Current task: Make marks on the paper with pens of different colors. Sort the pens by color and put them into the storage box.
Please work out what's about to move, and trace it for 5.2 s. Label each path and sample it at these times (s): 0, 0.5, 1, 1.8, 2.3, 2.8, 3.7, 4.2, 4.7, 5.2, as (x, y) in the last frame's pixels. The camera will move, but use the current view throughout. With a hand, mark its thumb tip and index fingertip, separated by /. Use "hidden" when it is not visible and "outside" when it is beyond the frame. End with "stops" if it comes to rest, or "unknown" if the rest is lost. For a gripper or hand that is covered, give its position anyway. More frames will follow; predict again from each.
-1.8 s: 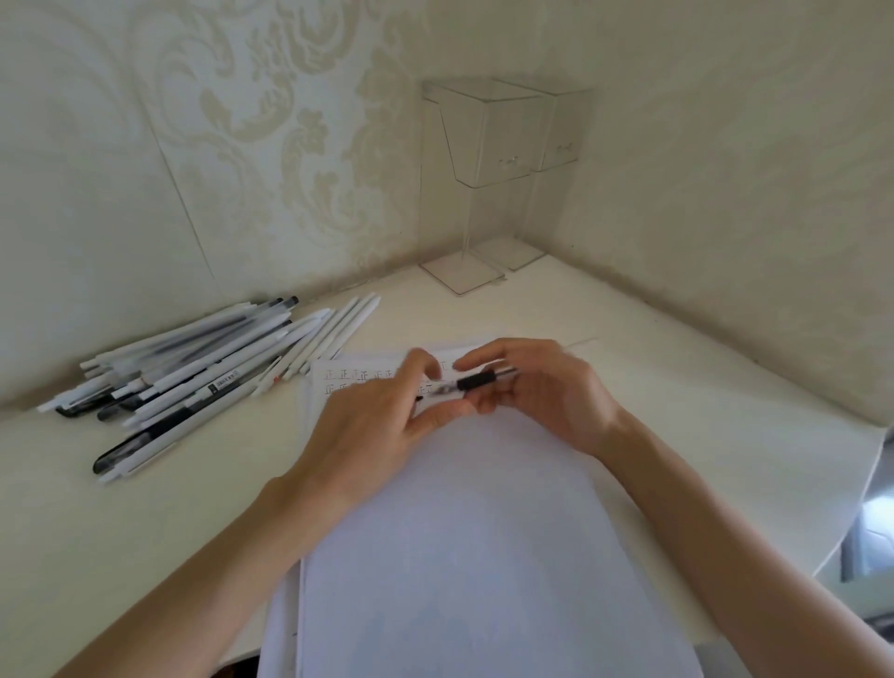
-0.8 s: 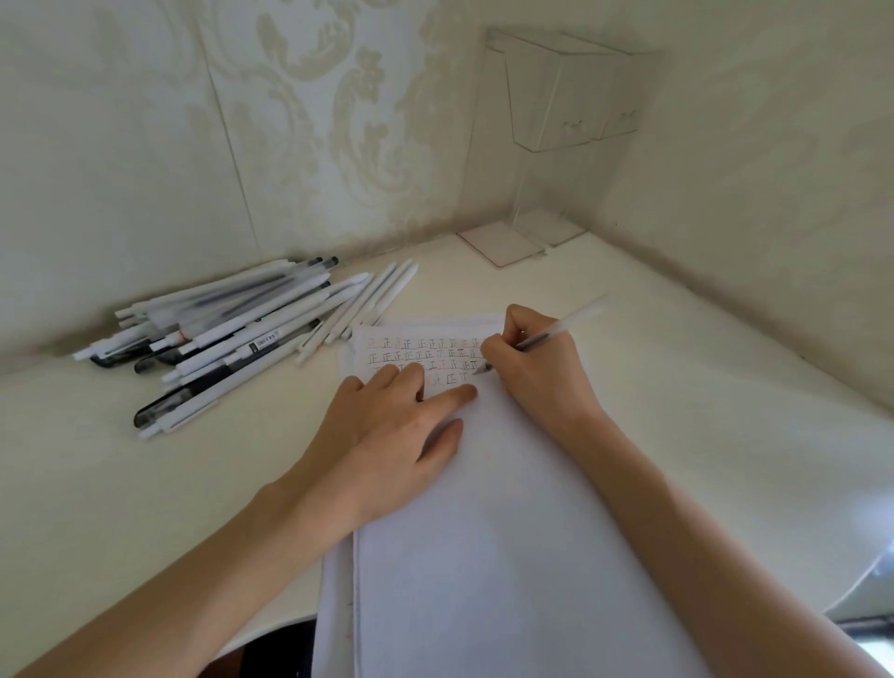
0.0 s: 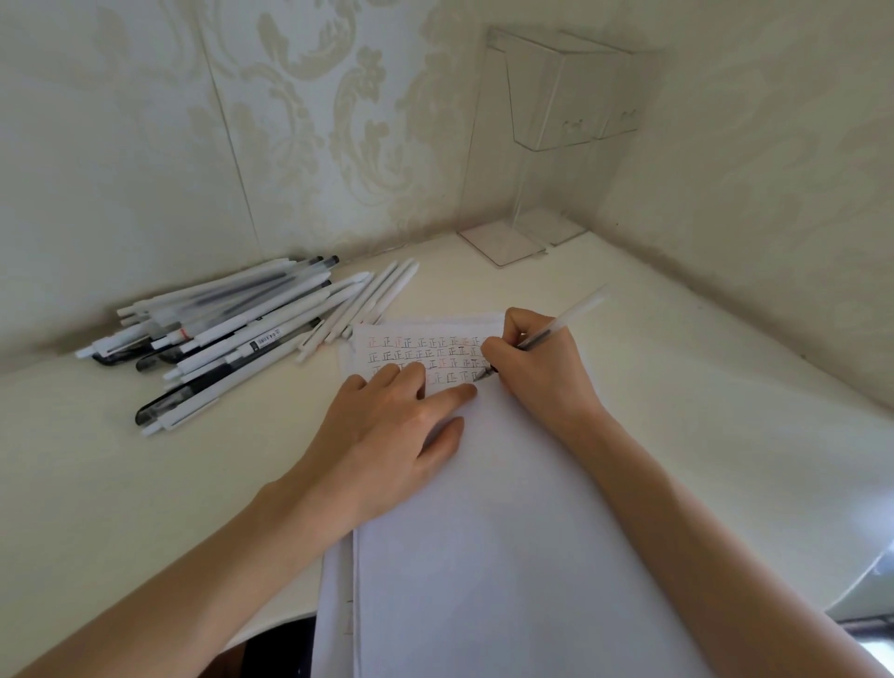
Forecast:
clear pen with black grip: (542, 333) (546, 332) (529, 340) (388, 267) (323, 335) stops
stack of white paper: (496, 510) (496, 510) (496, 510) (496, 510) (502, 510) (642, 456) (711, 416) stops
clear lidded storage box: (524, 154) (524, 154) (524, 154) (524, 154) (524, 154) (524, 154) (531, 158) (505, 175) (498, 223) (504, 205)
bunch of white pens: (372, 305) (372, 305) (372, 305) (372, 305) (372, 305) (372, 305) (451, 257) (378, 265) (365, 303) (365, 303)
left hand: (458, 415)/(467, 389) (424, 384)/(427, 340) (448, 377)/(432, 358) (350, 303)/(349, 283) (393, 424)/(351, 360) (566, 446)/(541, 392) (500, 278)/(485, 252) (419, 298)/(398, 293) (481, 321)/(428, 227) (508, 276)/(435, 185)
right hand: (492, 348)/(517, 355) (471, 320)/(500, 337) (489, 306)/(490, 355) (460, 301)/(446, 306) (518, 365)/(530, 334) (620, 370)/(601, 335) (513, 193)/(580, 176) (460, 227)/(551, 198) (511, 241)/(556, 205) (554, 117)/(635, 12)

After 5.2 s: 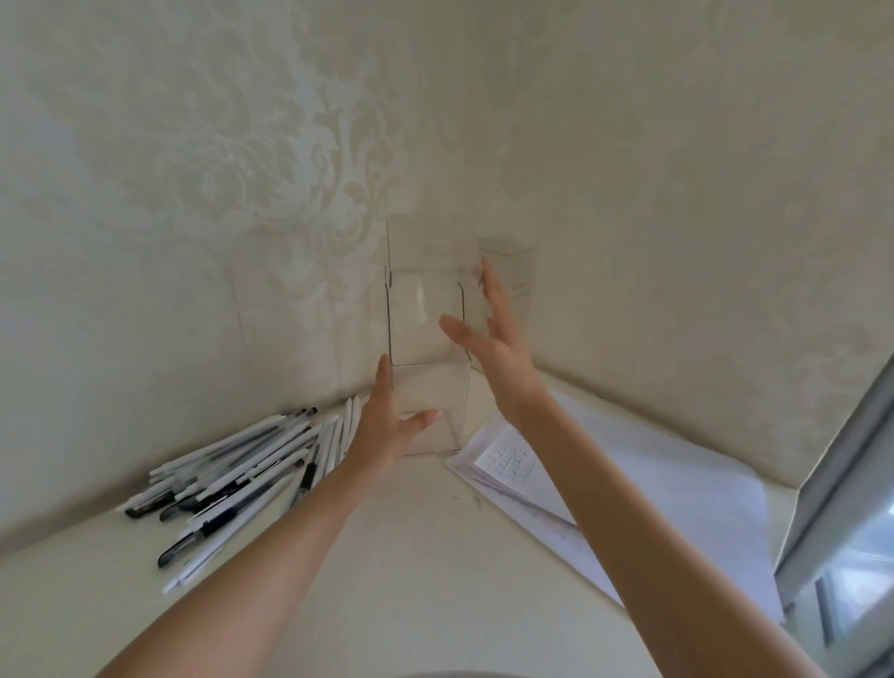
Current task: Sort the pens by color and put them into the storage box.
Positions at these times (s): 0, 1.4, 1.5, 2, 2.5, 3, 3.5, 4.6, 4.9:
clear lidded storage box: (508, 301) (499, 307) (500, 308) (554, 363) (562, 366) (562, 355) (557, 365) (572, 364) (572, 364)
left hand: (443, 408)/(385, 351) (437, 401)/(388, 356) (439, 400)/(390, 355) (437, 402)/(375, 364) (553, 411)/(499, 357) (569, 396)/(514, 329) (573, 401)/(517, 331) (293, 492)/(285, 464) (233, 480)/(211, 451)
right hand: (439, 319)/(479, 259) (476, 328)/(524, 310) (474, 328)/(521, 318) (525, 383)/(583, 365) (576, 371)/(600, 346) (593, 324)/(630, 261) (577, 295)/(605, 259) (402, 487)/(397, 468) (331, 445)/(342, 418)

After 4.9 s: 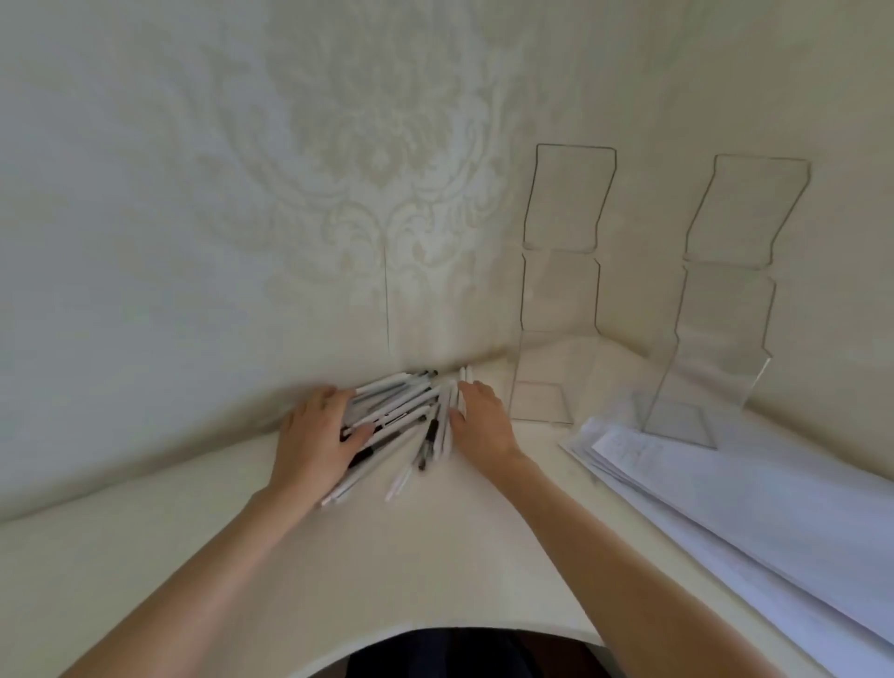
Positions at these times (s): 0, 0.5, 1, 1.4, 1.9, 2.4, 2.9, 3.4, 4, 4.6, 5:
clear pen with black grip: (432, 433) (432, 433) (474, 452) (439, 455) (435, 494) stops
bunch of white pens: (455, 408) (481, 419) (556, 462) (594, 491) (594, 491) (594, 491) (594, 491) (594, 491) (594, 491) (594, 491) hidden
white pen: hidden hidden hidden hidden (396, 454) (358, 458) (521, 452) (516, 470) hidden hidden hidden
few white pens: hidden hidden hidden hidden hidden hidden hidden hidden (429, 418) (415, 423) (536, 420)
left hand: (369, 423)/(351, 396) (437, 442)/(410, 421) (464, 464)/(447, 458) (433, 456)/(414, 466) (401, 463)/(375, 455) (376, 448)/(355, 470) (499, 465)/(497, 467) (403, 437)/(388, 419) (422, 424)/(400, 429) (423, 425)/(423, 450) (446, 423)/(442, 423)
right hand: (451, 407)/(458, 383) (479, 431)/(488, 418) (560, 474)/(560, 445) (468, 474)/(465, 450) (472, 469)/(470, 455) (444, 448)/(445, 436) (527, 405)/(516, 441) (536, 434)/(549, 429) (476, 459)/(475, 444) (453, 403)/(435, 424) (523, 394)/(519, 412)

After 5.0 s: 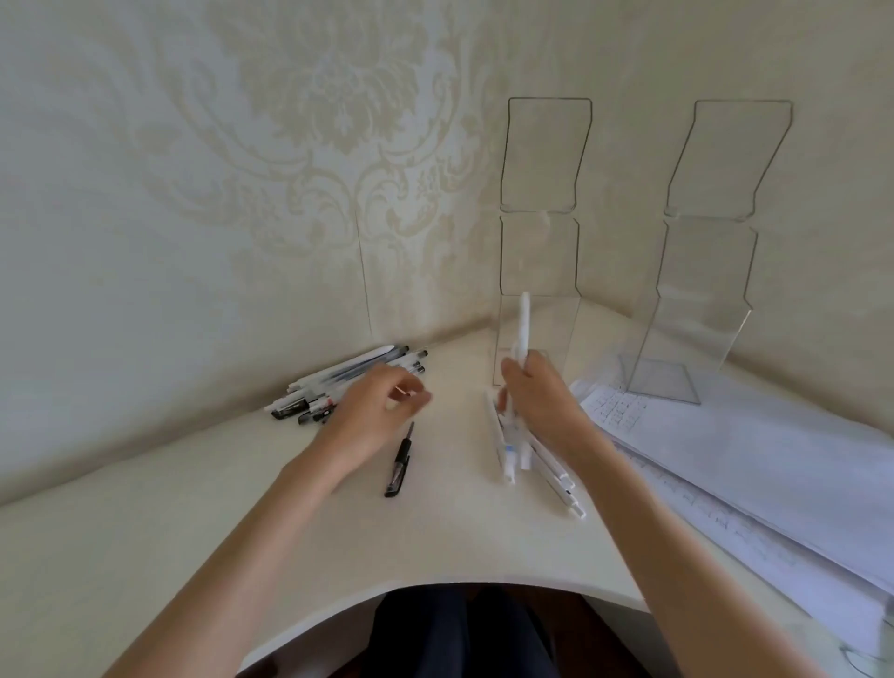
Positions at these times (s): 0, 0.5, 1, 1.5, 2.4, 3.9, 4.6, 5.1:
few white pens: (518, 384) (531, 445) hidden hidden hidden hidden hidden hidden
clear pen with black end: hidden hidden (386, 349) (415, 446) (415, 446) (415, 446) (567, 581) (451, 471)
white pen: hidden hidden hidden (377, 449) (467, 384) (519, 410) (517, 436) hidden
left hand: (428, 391)/(425, 391) (383, 392)/(362, 376) (382, 368)/(378, 393) (381, 391)/(371, 394) (439, 407)/(429, 411) (508, 445)/(498, 442) (571, 523)/(549, 505) (465, 453)/(441, 424)
right hand: (504, 359)/(502, 377) (500, 389)/(516, 377) (483, 383)/(485, 385) (454, 417)/(455, 409) (449, 374)/(449, 400) (500, 426)/(522, 398) (576, 410)/(578, 397) (483, 431)/(488, 413)

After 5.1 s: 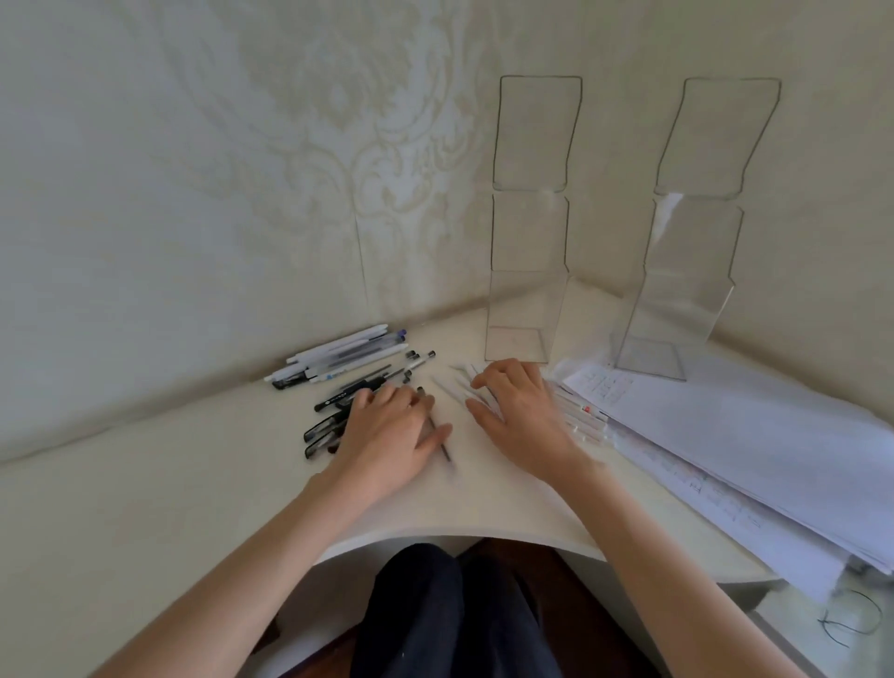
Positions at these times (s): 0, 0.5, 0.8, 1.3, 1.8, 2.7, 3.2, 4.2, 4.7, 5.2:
clear pen with black end: (439, 436) (411, 414) stops
few white pens: (332, 350) (347, 338) (343, 353) (339, 357) (381, 338) (523, 367) (530, 363) (526, 287) (521, 313) (521, 313)
left hand: (451, 418)/(431, 394) (325, 349)/(321, 342) (335, 361)/(330, 360) (326, 372)/(307, 383) (383, 333)/(388, 347) (376, 362)/(373, 363) (400, 338)/(393, 343) (405, 388)/(395, 377) (367, 363)/(364, 349) (526, 403)/(467, 383)
right hand: (470, 400)/(476, 384) (403, 376)/(392, 353) (361, 371)/(362, 343) (380, 383)/(377, 353) (408, 322)/(398, 336) (510, 326)/(496, 335) (507, 320)/(498, 333) (530, 207)/(539, 193) (535, 362)/(535, 349) (521, 382)/(526, 374)

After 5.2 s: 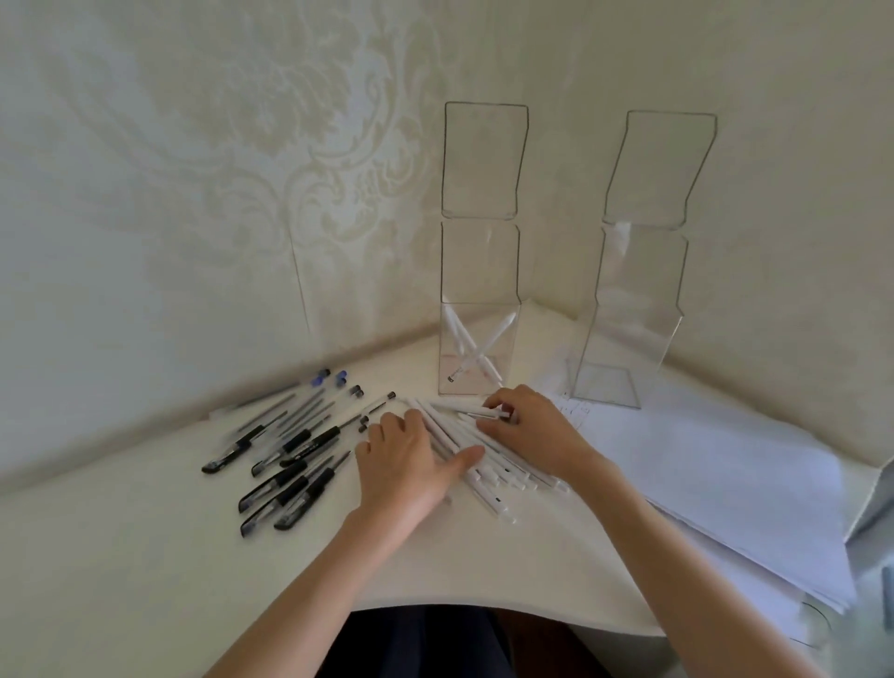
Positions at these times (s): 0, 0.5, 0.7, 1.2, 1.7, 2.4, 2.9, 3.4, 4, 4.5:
handful of white pens: hidden (415, 451) (419, 442) (423, 412) (406, 274) (469, 334) stops
handful of white pens: (510, 445) (515, 450) (515, 450) (512, 446) (528, 292) (490, 325) (482, 339) stops
pair of white pens: hidden hidden hidden hidden (503, 467) (503, 467) (503, 467) (471, 475) (528, 406) (560, 408)
few white pens: hidden hidden hidden hidden (455, 459) (455, 459) (455, 459) (434, 466) (452, 459) (468, 467)
left hand: (482, 444)/(421, 422) (443, 426)/(399, 427) (459, 426)/(397, 416) (440, 413)/(409, 441) (414, 252)/(434, 253) (449, 307)/(426, 276) (426, 426)/(414, 432) (431, 419)/(428, 452) (485, 431)/(431, 441) (500, 444)/(464, 440)
right hand: (478, 419)/(482, 408) (516, 433)/(518, 394) (497, 407)/(506, 386) (464, 415)/(488, 426) (517, 256)/(499, 264) (498, 222)/(510, 200) (461, 446)/(490, 446) (448, 451)/(474, 452) (521, 375)/(528, 401) (551, 381)/(552, 407)

